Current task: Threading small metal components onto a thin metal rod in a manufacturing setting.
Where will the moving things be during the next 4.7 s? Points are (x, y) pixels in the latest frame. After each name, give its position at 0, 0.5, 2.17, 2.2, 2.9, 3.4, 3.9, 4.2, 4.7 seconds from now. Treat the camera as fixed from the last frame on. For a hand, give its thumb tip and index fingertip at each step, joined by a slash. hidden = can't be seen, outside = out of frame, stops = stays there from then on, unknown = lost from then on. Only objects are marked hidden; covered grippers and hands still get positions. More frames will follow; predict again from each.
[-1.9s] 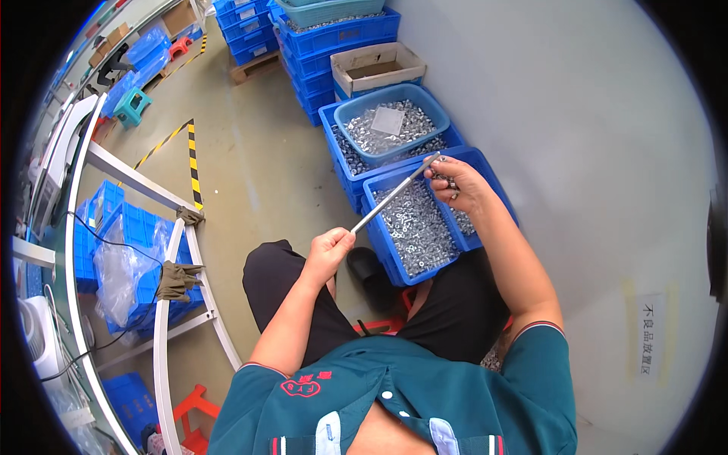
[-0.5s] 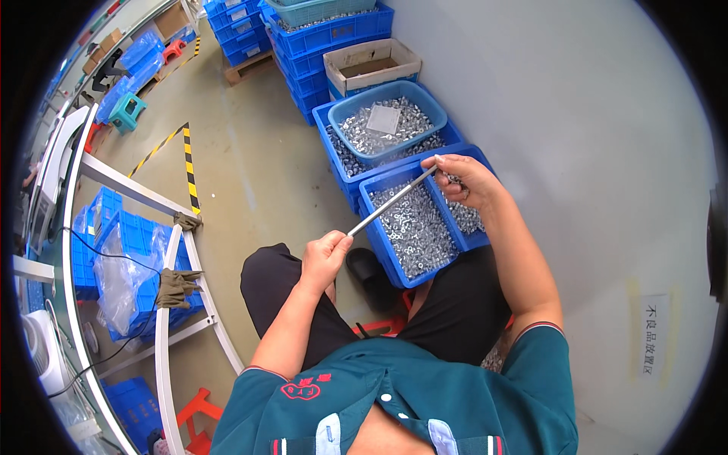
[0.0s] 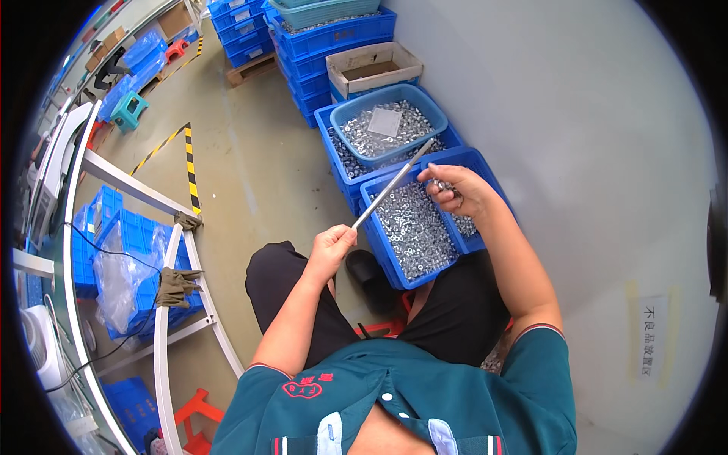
thin metal rod: (391, 185) (388, 197) (384, 202) (382, 201) (388, 200) (388, 202) (388, 195) (384, 196) (390, 202)
right hand: (432, 166)/(422, 177) (442, 157)/(434, 162) (420, 163)/(420, 169) (421, 160)/(418, 166) (441, 152)/(435, 156) (432, 154)/(431, 158) (426, 163)/(414, 170) (440, 156)/(428, 157) (441, 152)/(431, 160)

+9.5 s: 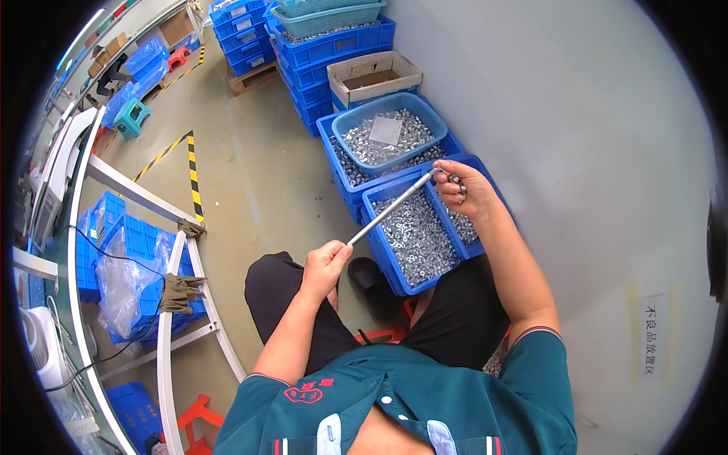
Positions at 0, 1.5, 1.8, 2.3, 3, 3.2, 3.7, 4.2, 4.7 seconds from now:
thin metal rod: (390, 208) (431, 205) (427, 219) (396, 210) stops
handful of small metal nuts: (455, 182) hidden hidden (462, 208) (446, 190) stops
left hand: (349, 249)/(346, 256) (408, 244)/(409, 229) (395, 250)/(396, 248) (366, 244)/(371, 251) (359, 246)/(364, 251) (359, 248)/(364, 252) stops
right hand: (444, 162)/(438, 165) (420, 232)/(416, 229) (454, 207)/(447, 201) (448, 192)/(451, 201) (433, 171)/(433, 179) (437, 166)/(436, 176) (442, 154)/(439, 166) (440, 160)/(437, 164) (436, 163)/(434, 166)

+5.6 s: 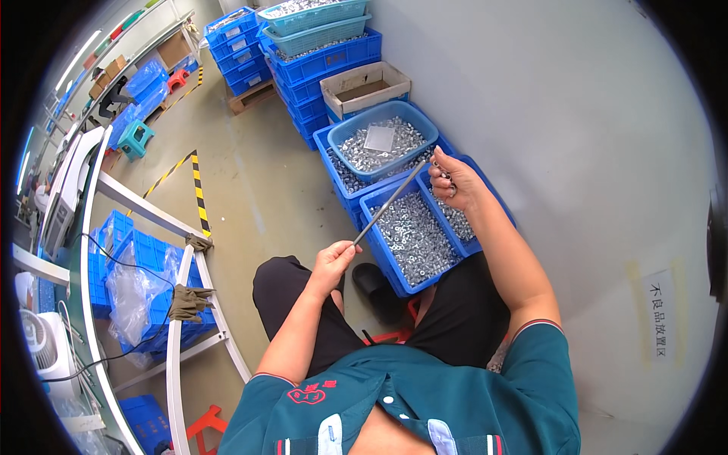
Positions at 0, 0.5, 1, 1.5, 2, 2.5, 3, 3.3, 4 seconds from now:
thin metal rod: (391, 201) (392, 207) (386, 204) (385, 201) (389, 208) (377, 200) (382, 200) (382, 206) (390, 199)
handful of small metal nuts: (446, 180) (442, 184) (429, 201) (440, 180) (446, 183) (435, 193) (429, 193) (441, 182) (406, 218)
right hand: (437, 151)/(436, 162) (432, 155)/(428, 164) (404, 181)/(406, 188) (431, 158)/(427, 167) (430, 160)/(423, 166) (419, 171)/(416, 182) (419, 181)/(414, 186) (430, 167)/(424, 172) (383, 204)/(384, 210)

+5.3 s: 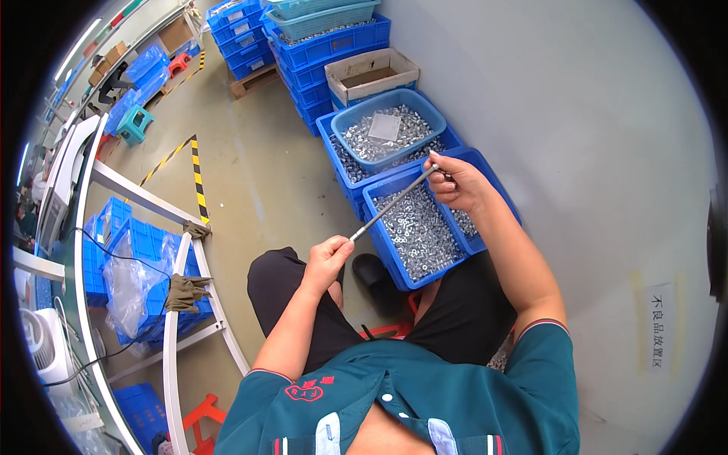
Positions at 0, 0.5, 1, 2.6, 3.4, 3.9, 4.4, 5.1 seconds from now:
thin metal rod: (391, 205) (391, 207) (394, 200) (388, 192) (392, 201) (393, 201) (389, 199) (390, 189)
handful of small metal nuts: (446, 176) (450, 180) (448, 177) (436, 185) (446, 170) (440, 177) (439, 176) (421, 205)
right hand: (435, 152)/(432, 165) (434, 160)/(433, 169) (438, 147)/(424, 159) (424, 173)/(416, 175) (443, 149)/(434, 153) (439, 146)/(423, 153) (430, 154)/(418, 157) (406, 187)/(405, 199)

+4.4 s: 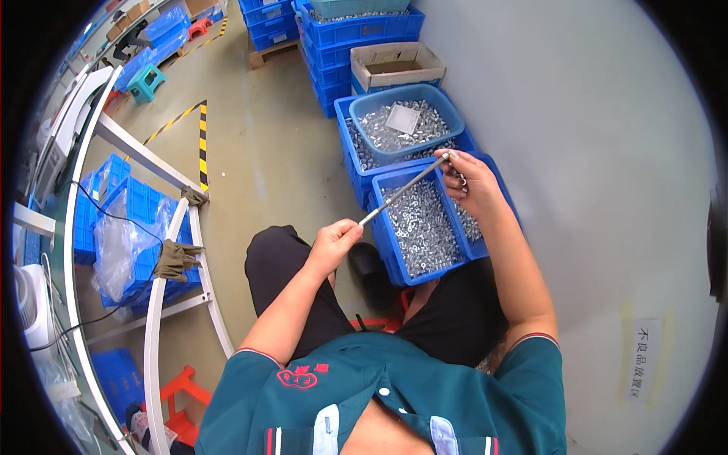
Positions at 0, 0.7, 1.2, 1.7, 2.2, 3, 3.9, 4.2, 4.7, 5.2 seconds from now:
handful of small metal nuts: (457, 177) (434, 202) (461, 175) (461, 175) (462, 176) (463, 176) (441, 197) (454, 183) (466, 173) (461, 175)
right hand: (452, 154)/(439, 155) (421, 183)/(418, 195) (459, 156)/(452, 158) (457, 153)/(449, 158) (405, 204)/(397, 207) (466, 153)/(454, 155) (434, 184)/(429, 188) (447, 169)/(442, 169) (469, 149)/(462, 156) (459, 151)/(454, 161)

